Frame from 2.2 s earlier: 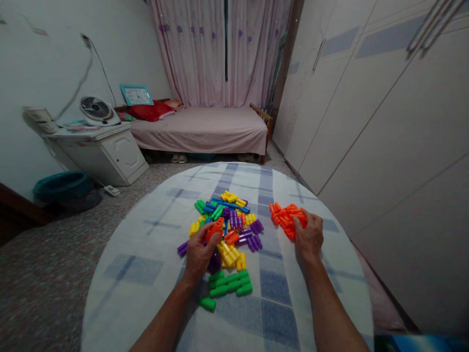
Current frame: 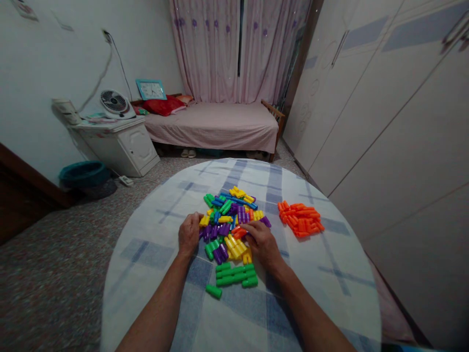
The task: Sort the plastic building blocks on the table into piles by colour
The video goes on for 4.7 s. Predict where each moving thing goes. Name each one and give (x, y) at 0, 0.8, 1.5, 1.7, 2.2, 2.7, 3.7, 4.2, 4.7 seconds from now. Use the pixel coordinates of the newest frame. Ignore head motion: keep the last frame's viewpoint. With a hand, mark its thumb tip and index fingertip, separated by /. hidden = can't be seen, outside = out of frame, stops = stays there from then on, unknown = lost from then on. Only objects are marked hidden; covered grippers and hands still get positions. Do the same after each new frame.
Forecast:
orange block: (240, 233) (316, 217) (311, 222) hidden hidden hidden hidden hidden hidden
orange block: (251, 214) (251, 214) (251, 214) (251, 214) (251, 214) (296, 208) hidden hidden hidden
purple three-peg block: (261, 238) (261, 238) (261, 238) (261, 238) (261, 238) (261, 238) (261, 238) (259, 238) (258, 249)
purple block: (265, 222) (265, 222) (265, 222) (265, 222) (265, 222) (265, 222) (265, 222) (264, 226) (268, 232)
right hand: (248, 234)/(240, 227) (312, 216)/(315, 212) (306, 218)/(308, 215) (296, 215)/(297, 210) (254, 219)/(250, 210) (288, 208)/(293, 201) (269, 222)/(270, 212) (259, 231)/(261, 223) (264, 231)/(262, 227)

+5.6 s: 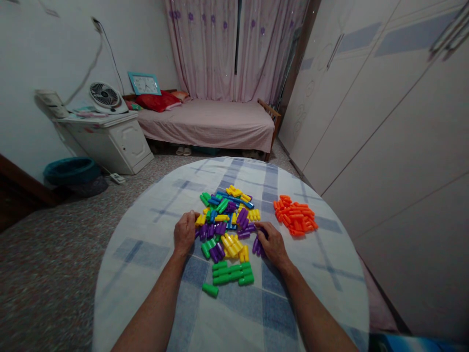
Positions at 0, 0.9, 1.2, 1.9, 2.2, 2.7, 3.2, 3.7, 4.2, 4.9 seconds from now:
purple block: (243, 218) (242, 221) (247, 220) (244, 222) (236, 228) (248, 238) (172, 211) (171, 211) (164, 211) (164, 211)
purple block: (232, 207) (232, 207) (232, 207) (232, 207) (232, 207) (232, 207) (232, 207) (232, 207) (216, 204) (190, 199)
left hand: (193, 212)/(199, 216) (193, 212)/(199, 216) (193, 212)/(199, 217) (234, 231)/(232, 217) (234, 225)/(234, 225) (254, 241)/(256, 235) (175, 201)/(174, 203) (172, 201)/(168, 196) (234, 212)/(234, 207) (194, 205)/(189, 198)
right hand: (260, 232)/(254, 224) (252, 225)/(238, 214) (251, 225)/(248, 214) (245, 229)/(242, 224) (245, 227)/(245, 220) (265, 221)/(263, 212) (270, 220)/(268, 215) (268, 221)/(265, 216) stops

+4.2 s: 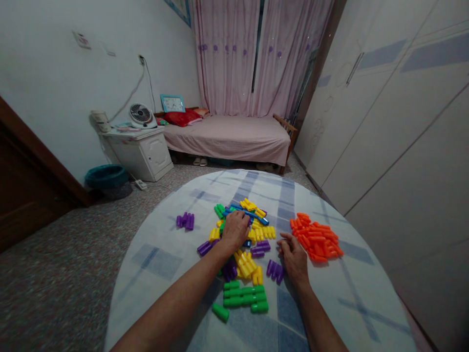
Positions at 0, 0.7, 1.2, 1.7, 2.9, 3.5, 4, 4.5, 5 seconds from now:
purple block: (230, 217) (206, 210) (185, 220) (189, 220) stops
small purple block: (204, 248) (204, 248) (204, 248) (204, 248) (168, 242) stops
purple block: (219, 247) (219, 247) (219, 247) (219, 247) (221, 244) (223, 245) (220, 242) (215, 236) (168, 225)
left hand: (248, 227)/(248, 222) (210, 216)/(205, 209) (187, 223)/(180, 216) (203, 251)/(201, 246) (226, 246)/(213, 240) (223, 250)/(221, 238) (223, 247)/(220, 238) (216, 241)/(214, 236) (169, 225)/(166, 220)

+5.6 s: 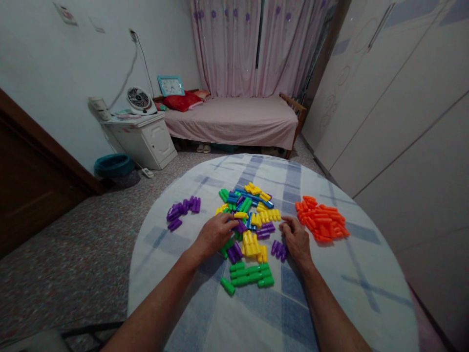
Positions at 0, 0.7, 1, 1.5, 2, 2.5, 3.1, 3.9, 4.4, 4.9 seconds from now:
purple block: (234, 252) (234, 252) (234, 252) (235, 252) (237, 245) (237, 214) (259, 225) (174, 212) (177, 212) (167, 210)
left hand: (230, 231)/(240, 225) (238, 225)/(249, 218) (242, 223)/(248, 221) (229, 263)/(234, 253) (236, 254)/(237, 248) (239, 217)/(241, 212) (261, 231)/(260, 228) (179, 217)/(174, 215) (181, 216)/(175, 202) (226, 223)/(229, 218)
right hand: (285, 224)/(282, 219) (284, 224)/(281, 220) (284, 224)/(282, 219) (284, 224)/(281, 219) (284, 224)/(281, 219) (268, 227)/(267, 219) (259, 233)/(256, 230) (278, 224)/(275, 222) (289, 225)/(285, 223) (290, 225)/(285, 223)

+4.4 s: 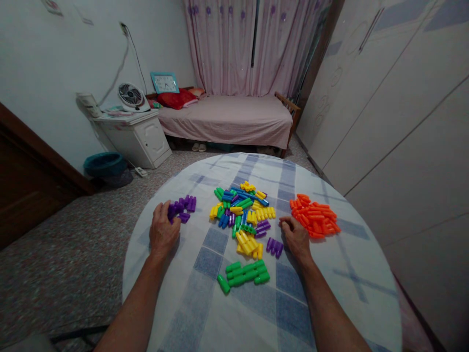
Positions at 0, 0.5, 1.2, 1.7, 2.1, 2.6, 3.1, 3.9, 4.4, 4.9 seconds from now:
purple block: (172, 211) (161, 210) (161, 210) (161, 210) (161, 210) hidden hidden hidden hidden hidden
purple block: (231, 220) (231, 220) (232, 219) (232, 216) (213, 204) (168, 198) (173, 201) stops
purple two-peg block: (262, 228) (262, 228) (262, 228) (262, 228) (262, 228) (262, 228) (262, 228) (269, 224) (272, 226) (279, 223)
left hand: (176, 216)/(170, 201) (222, 222)/(224, 217) (232, 225)/(232, 215) (229, 220)/(234, 213) (208, 210)/(210, 203) (165, 203)/(167, 196) (198, 206)/(200, 199) (266, 229)/(264, 225) (271, 234)/(273, 219) (270, 242)/(270, 233)

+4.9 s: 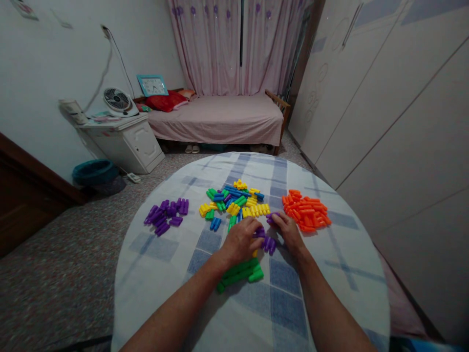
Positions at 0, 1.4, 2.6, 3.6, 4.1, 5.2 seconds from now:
purple three-peg block: (269, 245) (250, 218) hidden hidden hidden hidden
left hand: (262, 239)/(262, 230) (254, 223)/(258, 215) (214, 197)/(218, 191) (219, 199)/(222, 196) (228, 194)/(227, 193) unknown
right hand: (272, 215)/(269, 218) (271, 213)/(263, 209) (267, 219)/(262, 216) stops

